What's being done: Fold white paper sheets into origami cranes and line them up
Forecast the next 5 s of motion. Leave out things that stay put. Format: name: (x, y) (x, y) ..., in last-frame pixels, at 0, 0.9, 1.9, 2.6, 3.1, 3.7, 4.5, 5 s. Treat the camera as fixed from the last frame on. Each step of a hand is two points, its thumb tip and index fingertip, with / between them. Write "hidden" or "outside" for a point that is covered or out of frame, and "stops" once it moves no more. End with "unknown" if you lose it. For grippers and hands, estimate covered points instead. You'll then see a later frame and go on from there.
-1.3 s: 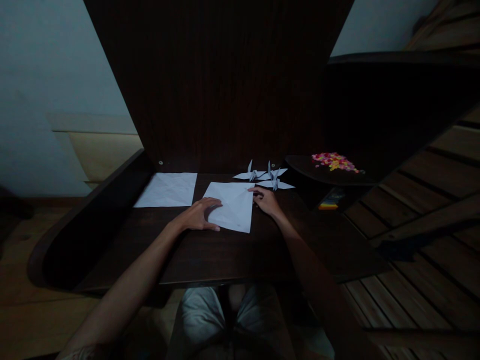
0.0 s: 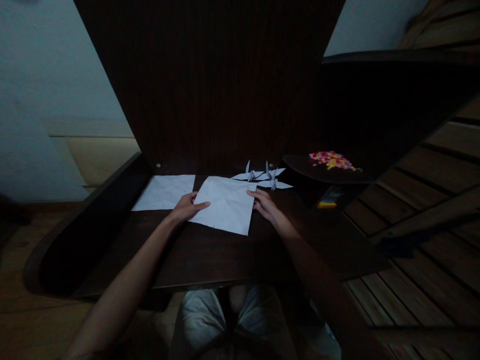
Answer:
creased white origami paper: (225, 205) (225, 202) (217, 202) (225, 203) (224, 204) (231, 207) (226, 215) (227, 215)
left hand: (211, 204)/(208, 198) (223, 219)/(222, 208) (223, 214)/(225, 202) (228, 219)/(233, 209) (207, 197)/(192, 178) (225, 222)/(225, 199) (211, 220)/(221, 209) (219, 218)/(227, 212)
right hand: (247, 193)/(246, 192) (240, 201)/(241, 198) (230, 222)/(224, 210) (236, 209)/(233, 199) (236, 209)/(234, 200) (235, 209)/(237, 198) (235, 218)/(229, 203) (237, 223)/(227, 207)

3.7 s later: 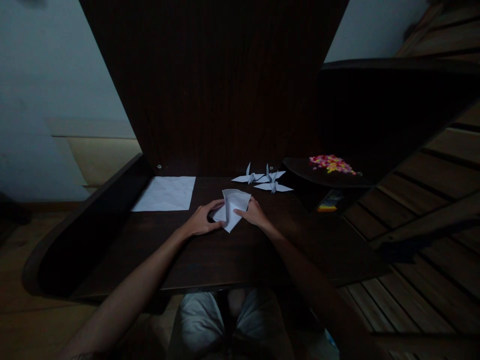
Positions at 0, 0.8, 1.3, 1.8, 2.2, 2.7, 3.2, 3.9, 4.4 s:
creased white origami paper: (231, 209) (226, 217) stops
left hand: (224, 224)/(225, 201) (211, 222)/(221, 211) (219, 221)/(227, 215) (221, 221)/(228, 216) (224, 230)/(226, 216) (224, 225)/(224, 220) (224, 222)/(226, 222) (226, 223)/(227, 214) (212, 212)/(218, 202)
right hand: (235, 211)/(237, 200) (235, 220)/(228, 205) (236, 225)/(227, 210) (238, 225)/(231, 219) (237, 225)/(233, 219) (234, 217)/(232, 216) (233, 211)/(232, 212) (233, 211)/(228, 213) (228, 217)/(222, 208)

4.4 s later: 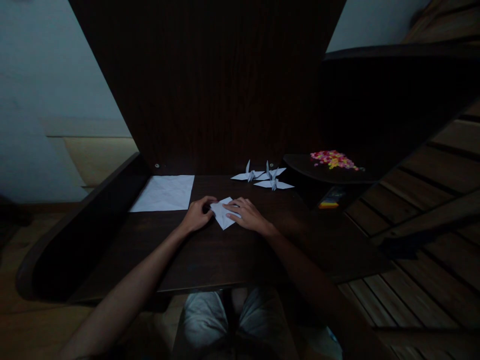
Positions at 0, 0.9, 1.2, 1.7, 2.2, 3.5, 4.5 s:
left hand: (212, 211)/(217, 200) (223, 218)/(225, 214) (223, 220)/(227, 210) (224, 224)/(227, 215) (223, 223)/(227, 212) (221, 208)/(222, 208) (217, 209)/(220, 203)
right hand: (228, 216)/(222, 207) (228, 224)/(222, 206) (230, 219)/(223, 208) (234, 212)/(228, 207) (233, 209)/(228, 207) (233, 203)/(231, 198) (240, 201)/(235, 196)

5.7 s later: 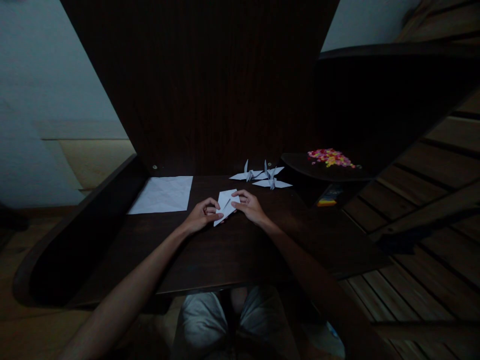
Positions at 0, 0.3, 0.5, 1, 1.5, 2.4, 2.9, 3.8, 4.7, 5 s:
creased white origami paper: (227, 205) (224, 212) (225, 212) (225, 216) (224, 220) (224, 220) (224, 222) (227, 207) stops
left hand: (225, 217)/(220, 209) (225, 217)/(226, 205) (225, 215)/(226, 204) (222, 216)/(223, 214) (222, 217)/(223, 211) (222, 218)/(220, 210) (226, 218)/(221, 212) (221, 212)/(225, 212) (215, 210)/(220, 195) (219, 213)/(222, 199)
right hand: (232, 204)/(233, 197) (229, 210)/(229, 205) (229, 210)/(230, 203) (229, 213)/(226, 200) (228, 213)/(224, 213) (227, 216)/(224, 201) (226, 214)/(226, 203) (229, 203)/(229, 206) (230, 200)/(227, 197) (229, 205)/(231, 195)

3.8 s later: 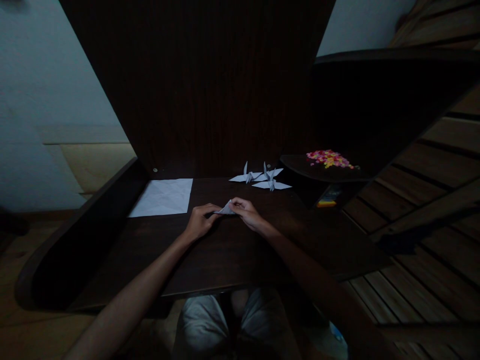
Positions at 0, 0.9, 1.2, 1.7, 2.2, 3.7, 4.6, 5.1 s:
left hand: (221, 214)/(225, 214) (215, 212)/(220, 197) (219, 215)/(222, 201) (217, 214)/(220, 209) (222, 211)/(223, 201) (220, 204)/(219, 206) stops
right hand: (229, 205)/(229, 208) (230, 202)/(227, 199) (229, 207)/(230, 197) (228, 208)/(231, 201) (231, 213)/(225, 201) (230, 204)/(231, 203) (229, 205)/(229, 205) (230, 206)/(230, 210)

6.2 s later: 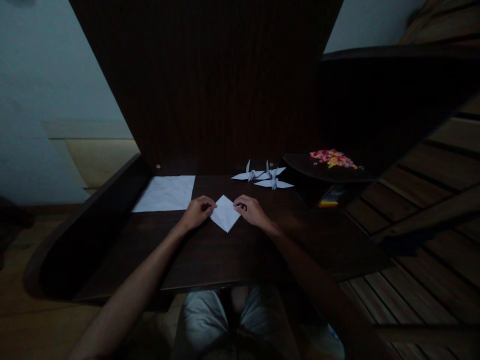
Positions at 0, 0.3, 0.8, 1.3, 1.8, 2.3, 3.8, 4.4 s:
left hand: (214, 209)/(218, 208) (220, 218)/(218, 213) (218, 223)/(217, 214) (216, 218)/(218, 215) (217, 211)/(221, 202) (221, 213)/(223, 201) (225, 215)/(224, 211) (227, 218)/(229, 205)
right hand: (235, 208)/(232, 209) (236, 214)/(229, 211) (237, 223)/(230, 213) (238, 217)/(230, 209) (233, 209)/(229, 206) (239, 209)/(230, 202) (234, 206)/(235, 196) (231, 212)/(234, 197)

